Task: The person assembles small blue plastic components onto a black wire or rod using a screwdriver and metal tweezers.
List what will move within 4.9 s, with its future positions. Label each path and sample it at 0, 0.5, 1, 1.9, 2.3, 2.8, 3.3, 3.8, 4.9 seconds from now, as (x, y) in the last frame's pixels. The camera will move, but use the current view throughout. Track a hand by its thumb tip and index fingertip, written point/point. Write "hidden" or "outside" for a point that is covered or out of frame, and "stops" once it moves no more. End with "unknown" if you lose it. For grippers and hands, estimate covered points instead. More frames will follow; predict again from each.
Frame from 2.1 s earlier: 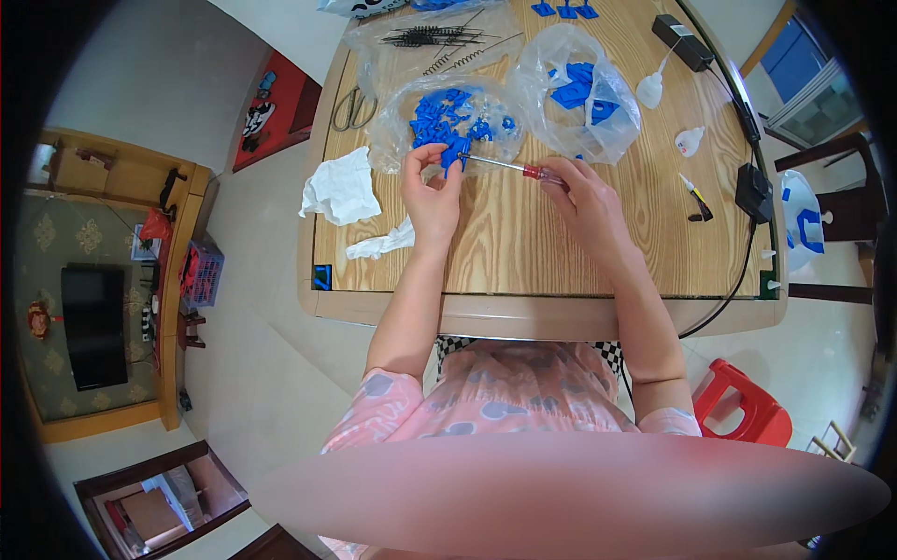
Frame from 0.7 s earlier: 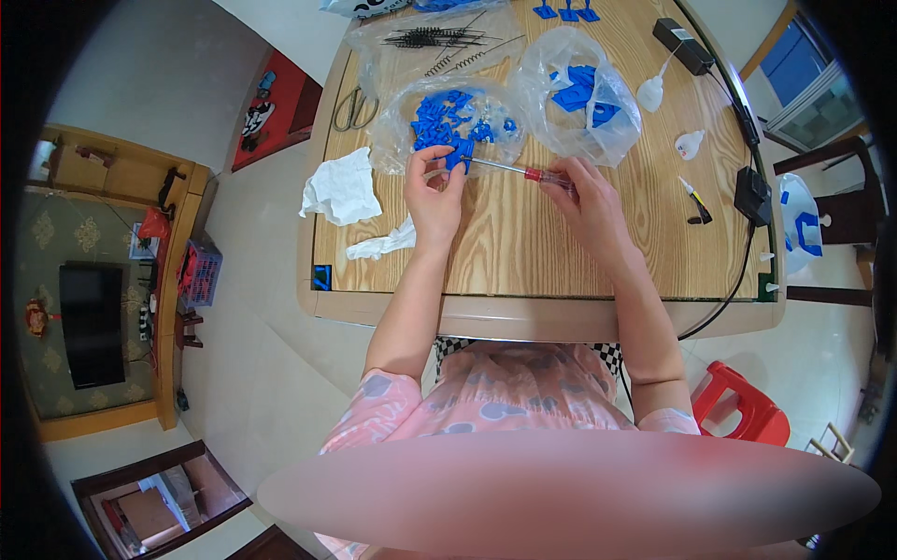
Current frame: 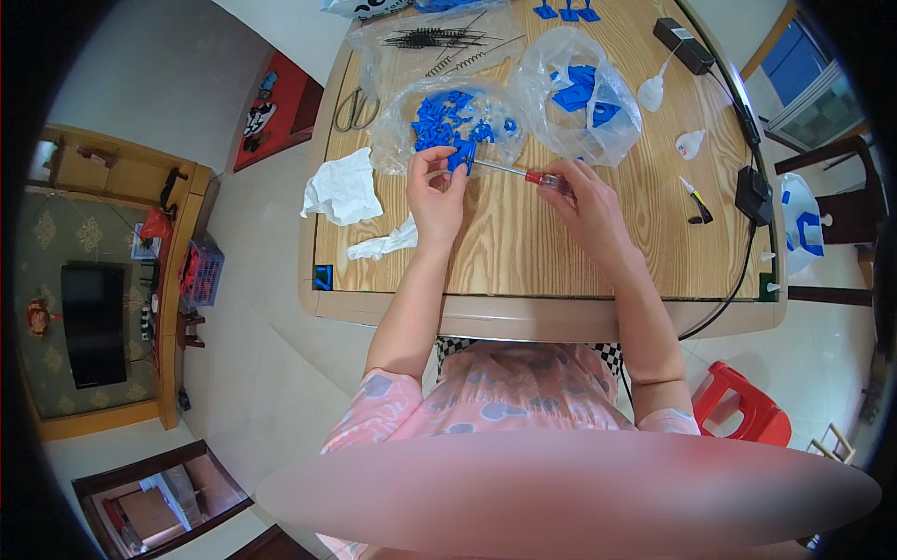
right hand: (546, 188)/(553, 175) (542, 193)/(547, 180) (535, 202)/(541, 187) (545, 193)/(551, 171) stops

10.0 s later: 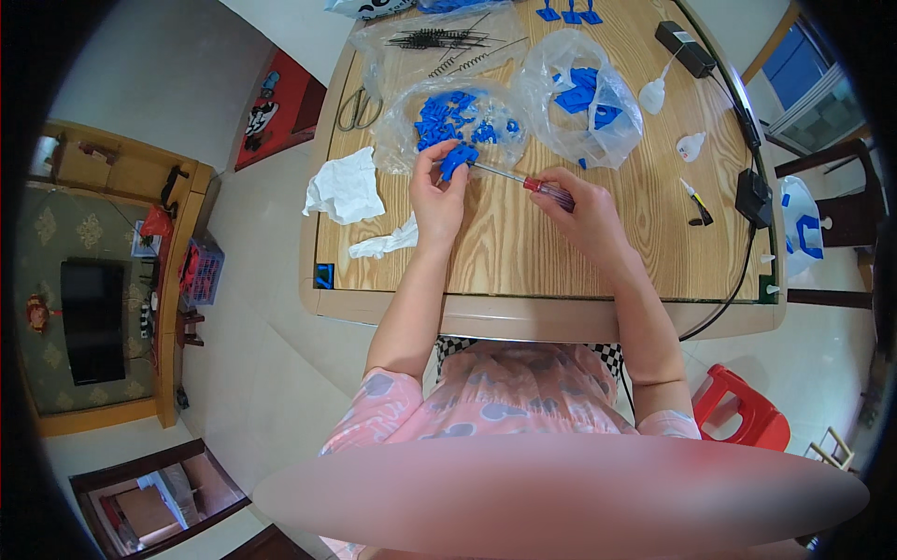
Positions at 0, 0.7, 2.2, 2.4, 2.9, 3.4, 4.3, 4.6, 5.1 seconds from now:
red-handled screwdriver: (527, 182) (529, 182) (539, 185) (535, 181) (534, 182) (533, 183) (528, 179) (526, 190) (562, 168)
left hand: (465, 167)/(453, 144) (468, 166)/(455, 145) (477, 170)/(466, 147) (473, 168)/(461, 146) (472, 166)/(458, 145) (471, 166)/(457, 144) (467, 160)/(449, 134) (457, 155)/(459, 141) (429, 154)/(448, 141)
right hand: (537, 197)/(542, 182) (540, 197)/(547, 180) (545, 196)/(549, 182) (543, 194)/(546, 177) (540, 195)/(544, 180) (540, 194)/(543, 184) (536, 195)/(541, 181) (534, 201)/(541, 191) (573, 180)/(575, 172)

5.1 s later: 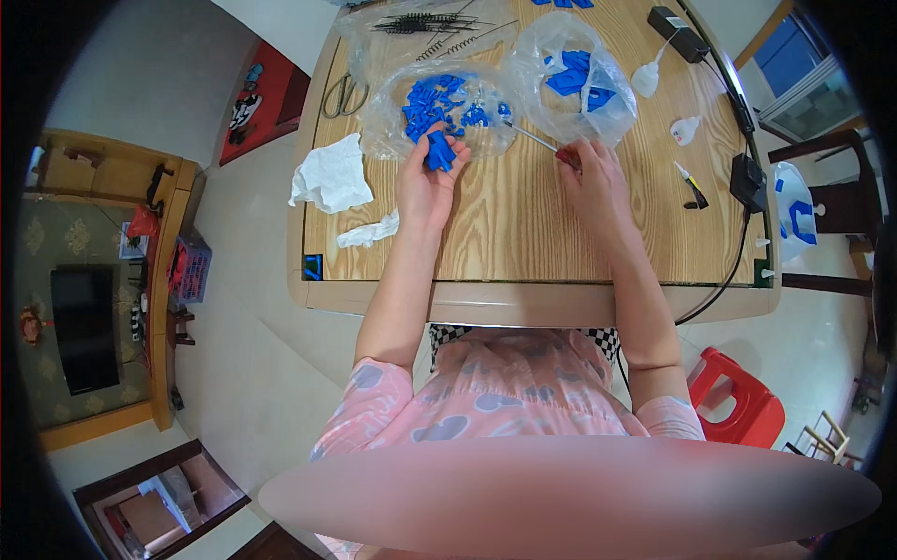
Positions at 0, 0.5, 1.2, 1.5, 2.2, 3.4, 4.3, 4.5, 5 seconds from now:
red-handled screwdriver: (556, 150) (563, 175) stops
blue plastic square base with stem: (440, 151) (479, 169) (501, 178) (499, 175) (507, 191) (523, 189) (515, 198) stops
left hand: (419, 137)/(438, 124) (463, 151)/(490, 142) (485, 152)/(514, 155) (489, 153)/(515, 160) (500, 161)/(521, 162) (515, 171)/(517, 158) (449, 135)/(444, 119) (471, 142)/(468, 125) (489, 160)/(492, 145)
right hand: (567, 163)/(569, 155) (561, 182)/(574, 171) (507, 188)/(507, 161) (524, 164)/(517, 158) (518, 183)/(518, 168) (526, 169)/(531, 159) (579, 141)/(578, 129) (534, 144)/(529, 130) (474, 32)/(470, 29)

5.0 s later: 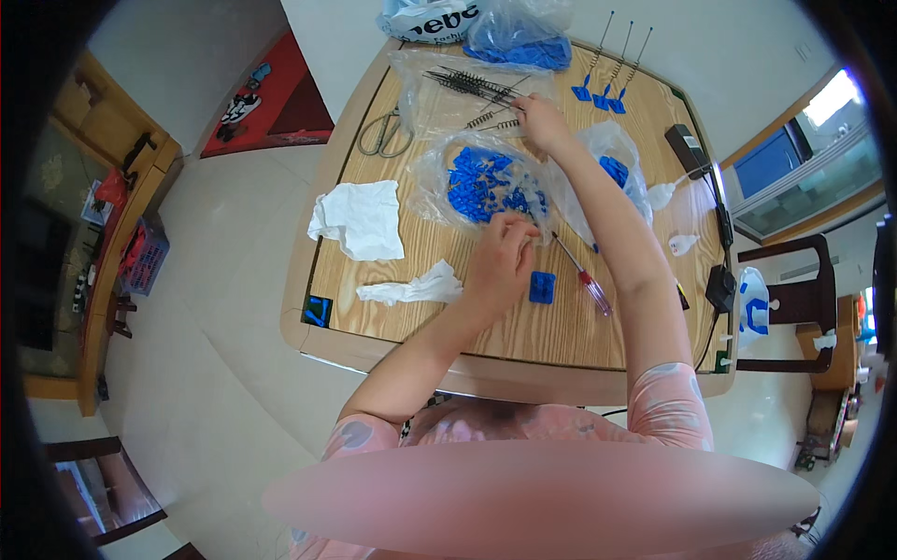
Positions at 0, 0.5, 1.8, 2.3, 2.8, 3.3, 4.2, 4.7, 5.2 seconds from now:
black wire rod with coil spring: (519, 123) (515, 92) (595, 240) (612, 227) (620, 237) (589, 267) (602, 297) stops
tiny blue plastic cap: hidden hidden hidden (532, 213) (524, 220) (528, 224) (542, 253) stops
left hand: (525, 246)/(532, 233) (523, 243)/(528, 233) (521, 216)/(518, 213) (525, 219)/(523, 211) (522, 226)/(517, 218) (526, 231)/(522, 223) (539, 255)/(544, 248) stops
right hand: (521, 112)/(516, 107) (514, 92)/(519, 82) (594, 245)/(592, 226) (597, 234)/(599, 212) (608, 233)/(611, 201) (585, 263)/(574, 259) (550, 260)/(558, 252) stops

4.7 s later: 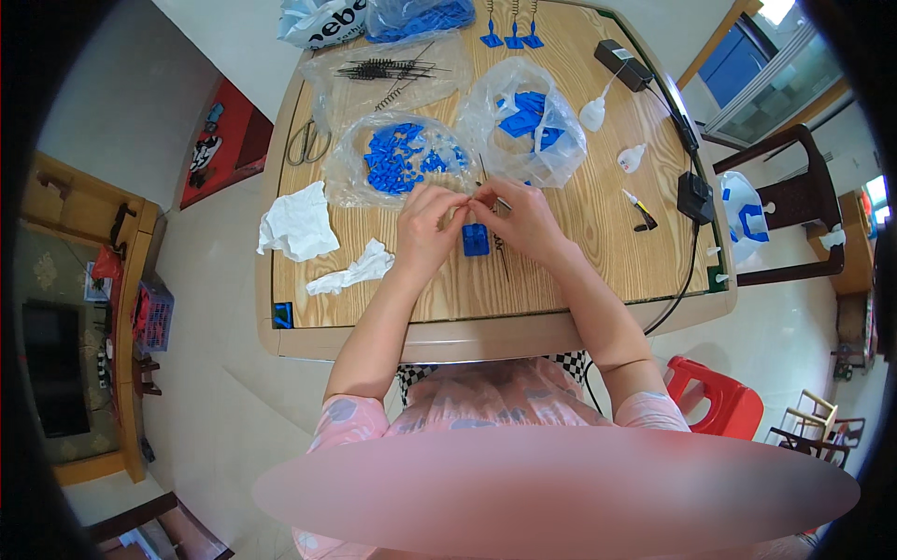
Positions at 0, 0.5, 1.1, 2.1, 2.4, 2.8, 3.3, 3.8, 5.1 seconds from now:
tiny blue plastic cap: (467, 204) (465, 205) (448, 191) (454, 185) (453, 181) (450, 183) (439, 178) (441, 178) (422, 174)
white glue bottle with long nozzle: (593, 113) (593, 113) (593, 113) (593, 113) (593, 113) (593, 113) (593, 113) (593, 113) (530, 167)
left hand: (464, 209)/(463, 199) (466, 211)/(461, 203) (449, 195)/(447, 189) (451, 191)/(445, 187) (448, 188)/(444, 186) (447, 189)/(444, 185) (440, 184)/(443, 175) (446, 187)/(447, 180) (425, 183)/(421, 177)
right hand: (474, 207)/(482, 199) (470, 209)/(482, 200) (462, 308)/(425, 338) (549, 497)/(480, 517) (583, 506)/(494, 523) (544, 426)/(491, 470) (460, 186)/(448, 172) (460, 193)/(450, 177) (515, 182)/(518, 163)

